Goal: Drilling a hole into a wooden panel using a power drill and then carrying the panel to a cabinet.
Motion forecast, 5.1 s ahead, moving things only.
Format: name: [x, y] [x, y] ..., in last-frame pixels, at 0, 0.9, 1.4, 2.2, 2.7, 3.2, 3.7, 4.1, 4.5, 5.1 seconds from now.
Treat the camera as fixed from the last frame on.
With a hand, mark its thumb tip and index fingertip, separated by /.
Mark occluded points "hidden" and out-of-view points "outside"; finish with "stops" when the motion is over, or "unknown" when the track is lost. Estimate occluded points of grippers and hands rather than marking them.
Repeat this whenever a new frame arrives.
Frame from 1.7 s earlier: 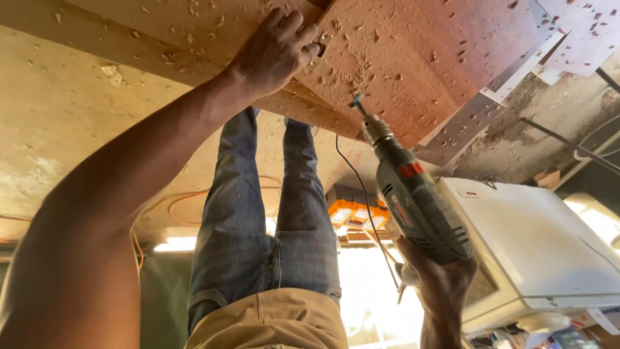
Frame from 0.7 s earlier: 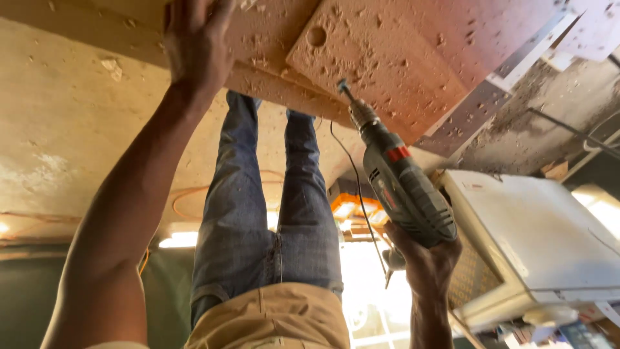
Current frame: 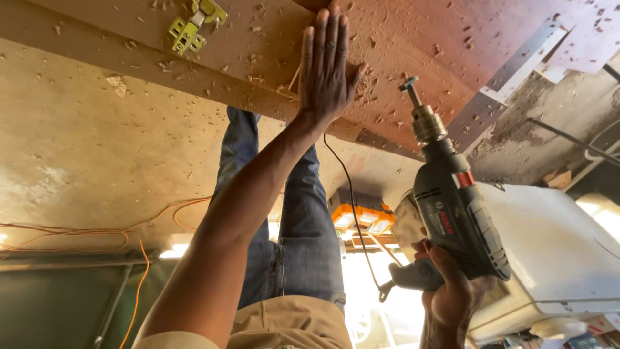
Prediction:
dark green corded power drill: [451, 206] [429, 205] [424, 201] [389, 171] [362, 126] [359, 100] [315, 102] [310, 97] [320, 95] [360, 119]
brass cabinet hinge: [197, 25] [255, 22] [315, 64] [280, 27] [191, 33] stops
left hand: [371, 65]/[347, 20] [230, 41]/[249, 26] [301, 70]/[308, 55] [265, 32]/[272, 18] [267, 61]/[263, 39] [376, 100]/[370, 92] [292, 99]/[331, 87] [289, 96]/[331, 85] [304, 89]/[340, 78] [250, 46]/[245, 30]
right hand: [433, 252]/[441, 236] [414, 244]/[418, 239] [406, 242]/[418, 233] [379, 216]/[396, 200] [361, 176]/[395, 133] [383, 155]/[403, 128] [332, 165]/[358, 108] [328, 163]/[350, 104] [340, 157]/[359, 98] [364, 185]/[399, 115]

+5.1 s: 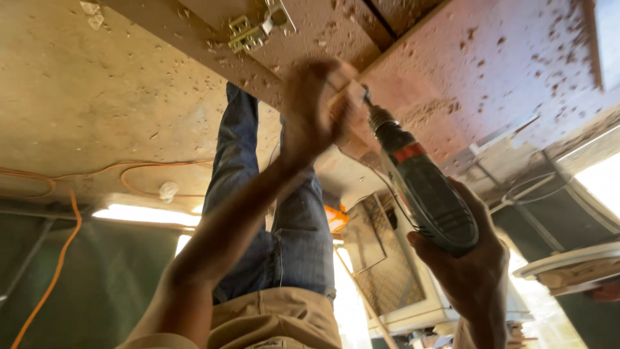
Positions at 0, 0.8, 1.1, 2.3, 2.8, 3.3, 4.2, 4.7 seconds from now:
dark green corded power drill: [418, 179] [418, 238] [415, 240] [424, 249] [426, 253] [444, 260] [510, 301] [458, 263]
reddish-brown wooden panel: [470, 68] [470, 68] [470, 68] [470, 68] [453, 120] [471, 127] [502, 143] [462, 116]
brass cabinet hinge: [260, 28] [361, 92] [351, 92] outside stops
left hand: [347, 92]/[344, 74] [345, 101]/[361, 94] [341, 101]/[351, 91] unknown
right hand: [414, 239]/[451, 186] [406, 276]/[410, 270] [405, 278]/[407, 267] [412, 282]/[409, 271] [414, 281]/[414, 269] [433, 289]/[433, 275] [499, 330]/[490, 303] [453, 295]/[455, 271]

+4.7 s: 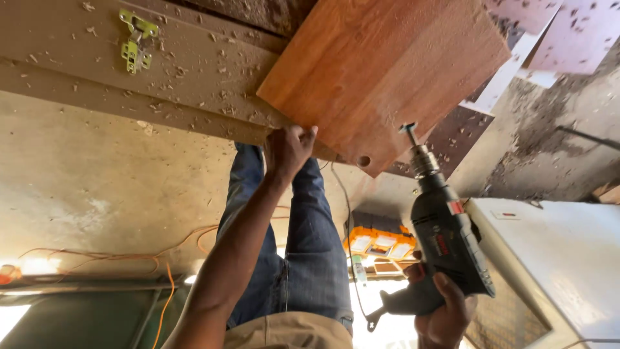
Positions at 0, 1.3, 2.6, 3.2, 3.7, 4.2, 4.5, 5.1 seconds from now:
dark green corded power drill: [444, 231] [306, 163] [284, 156] stops
reddish-brown wooden panel: [387, 63] [346, 57] stops
left hand: [317, 122]/[307, 145] [279, 123]/[298, 120] [273, 122]/[289, 120] [274, 120]/[289, 124] stops
right hand: [439, 274]/[450, 244] [310, 208]/[310, 149] [291, 192]/[267, 137] [283, 199]/[271, 139] [280, 199]/[268, 139] [286, 196]/[273, 138] stops

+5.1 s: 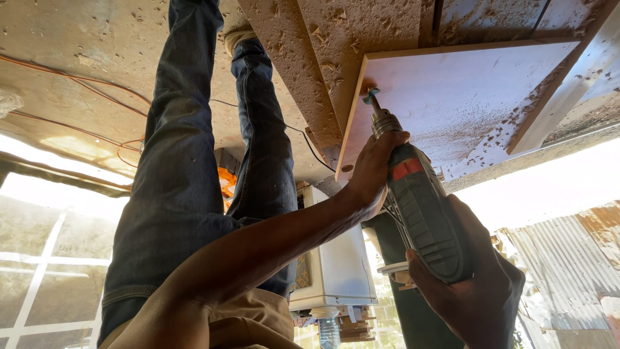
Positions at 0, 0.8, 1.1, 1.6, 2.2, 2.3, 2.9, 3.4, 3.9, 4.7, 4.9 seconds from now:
dark green corded power drill: [420, 199] [420, 200] [416, 196] [396, 198] [416, 196] [414, 195] [421, 199] [421, 196] [424, 195] [420, 190] [420, 189]
left hand: [404, 136]/[399, 142] [405, 136]/[401, 142] [401, 133]/[399, 140] [388, 142]/[388, 136] [437, 208]/[441, 195] [434, 208]/[421, 196] [448, 210]/[438, 200] [448, 206]/[448, 194] [442, 201]/[451, 191] [426, 192]/[449, 183] [428, 190]/[449, 184]
right hand: [419, 254]/[458, 201] [419, 253]/[458, 200] [412, 254]/[452, 198] [389, 253]/[436, 201] [407, 250]/[448, 200] [405, 253]/[445, 200] [417, 253]/[457, 207] [419, 251]/[458, 205] [423, 251]/[462, 200] [419, 254]/[454, 191] [419, 252]/[456, 190]

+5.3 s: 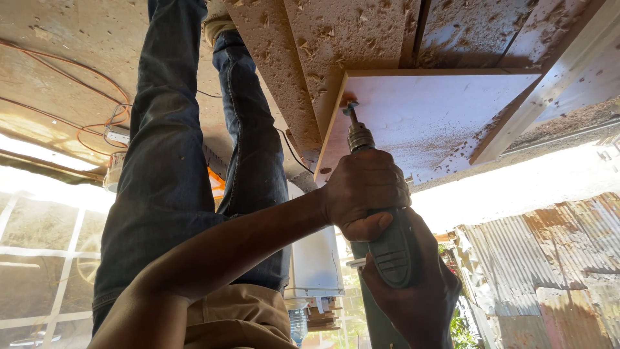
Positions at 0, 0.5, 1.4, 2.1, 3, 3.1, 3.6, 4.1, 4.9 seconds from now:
left hand: [389, 216]/[405, 208] [400, 215]/[407, 207] [403, 213]/[402, 205] [389, 225]/[400, 213] [403, 225]/[389, 216] [405, 225]/[391, 217] [406, 221]/[401, 215] [403, 223]/[407, 213] [398, 221]/[406, 212]
right hand: [376, 260]/[414, 211] [375, 259]/[414, 212] [379, 255]/[415, 207] [370, 257]/[409, 217] [380, 264]/[419, 229] [381, 263]/[420, 231] [385, 259]/[425, 220] stops

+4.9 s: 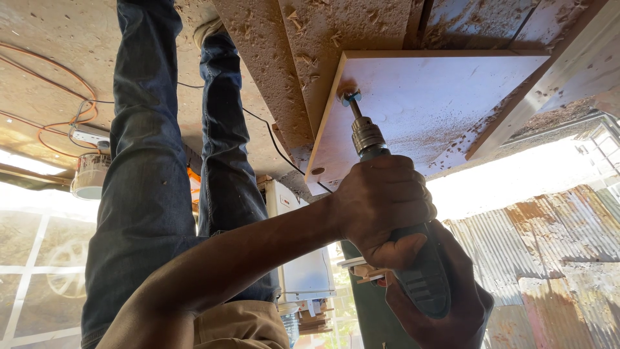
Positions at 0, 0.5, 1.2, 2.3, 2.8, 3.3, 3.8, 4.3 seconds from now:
dark green corded power drill: [397, 220] [397, 218] [392, 214] [393, 203] [399, 198] [400, 198] [410, 194] [405, 204]
left hand: [422, 234]/[427, 220] [421, 235]/[426, 220] [411, 227]/[422, 214] [414, 208]/[426, 202] [423, 201]/[434, 194] [422, 204]/[434, 196] [441, 199]/[446, 191] [433, 218]/[439, 201]
right hand: [394, 273]/[439, 223] [395, 274]/[441, 224] [388, 268]/[435, 219] [384, 266]/[434, 214] [394, 268]/[438, 208] [389, 265]/[439, 207] [405, 255]/[456, 201] [397, 249]/[439, 212]

